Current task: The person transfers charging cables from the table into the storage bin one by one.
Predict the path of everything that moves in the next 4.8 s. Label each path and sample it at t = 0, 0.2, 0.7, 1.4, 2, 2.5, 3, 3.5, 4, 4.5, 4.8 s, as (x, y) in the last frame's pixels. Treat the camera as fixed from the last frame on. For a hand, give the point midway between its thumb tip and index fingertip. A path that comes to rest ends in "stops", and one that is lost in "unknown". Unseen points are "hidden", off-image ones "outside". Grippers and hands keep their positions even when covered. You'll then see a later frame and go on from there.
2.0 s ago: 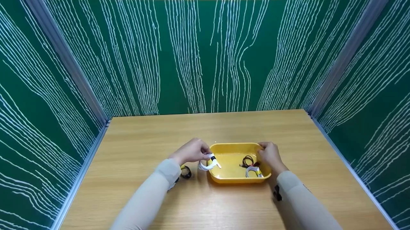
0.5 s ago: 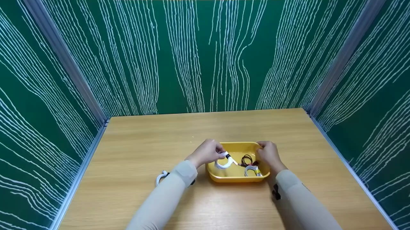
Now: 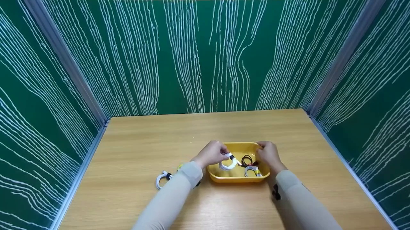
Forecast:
white coiled cable with black strap: (229, 163) (229, 163) (231, 165) (234, 167) (238, 170) stops
left hand: (238, 156) (238, 157) (240, 158) (243, 161) (244, 163) (245, 166) (246, 169) (245, 169) (247, 168) (244, 164) (242, 165)

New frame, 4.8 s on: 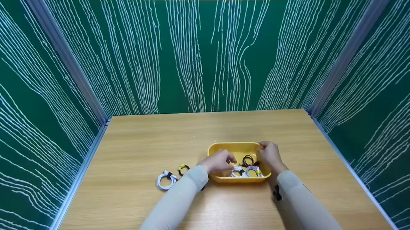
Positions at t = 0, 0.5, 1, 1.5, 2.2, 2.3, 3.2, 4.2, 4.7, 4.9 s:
left hand: (243, 165) (241, 164) (239, 164) (235, 163) (230, 161) (230, 161) (219, 160) (210, 159) (203, 161) (201, 162)

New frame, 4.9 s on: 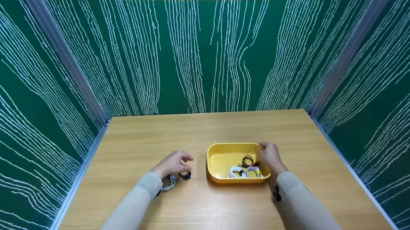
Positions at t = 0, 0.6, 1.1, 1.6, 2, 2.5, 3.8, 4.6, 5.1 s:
black coiled cable with yellow tie: (186, 174) (186, 174) (186, 174) (185, 173) (186, 172) (187, 171) (192, 168) (200, 163) (206, 159)
left hand: (200, 163) (197, 164) (196, 165) (195, 167) (194, 167) (195, 165) (199, 162) (208, 157) (214, 154)

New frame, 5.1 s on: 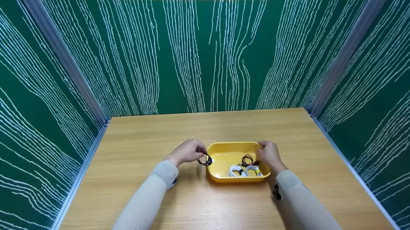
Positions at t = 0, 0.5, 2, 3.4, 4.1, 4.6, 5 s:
black coiled cable with yellow tie: (204, 159) (210, 159) (221, 156) (227, 157) (228, 157) stops
left hand: (214, 154) (219, 153) (227, 150) (234, 151) stops

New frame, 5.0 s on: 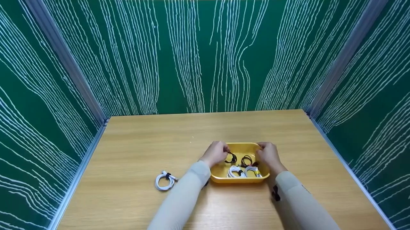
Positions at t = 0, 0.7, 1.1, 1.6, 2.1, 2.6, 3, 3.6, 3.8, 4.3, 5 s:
left hand: (236, 152) (236, 154) (238, 156) (237, 158) (240, 159) (241, 157) (241, 158) (240, 159) (239, 159) (236, 159) (231, 159)

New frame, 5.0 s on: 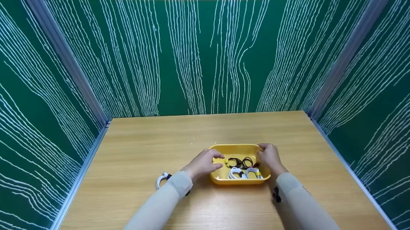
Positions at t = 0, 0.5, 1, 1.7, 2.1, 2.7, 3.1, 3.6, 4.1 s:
left hand: (232, 160) (229, 159) (222, 160) (212, 162) (204, 163) (194, 165) (189, 167) (183, 170) (181, 174)

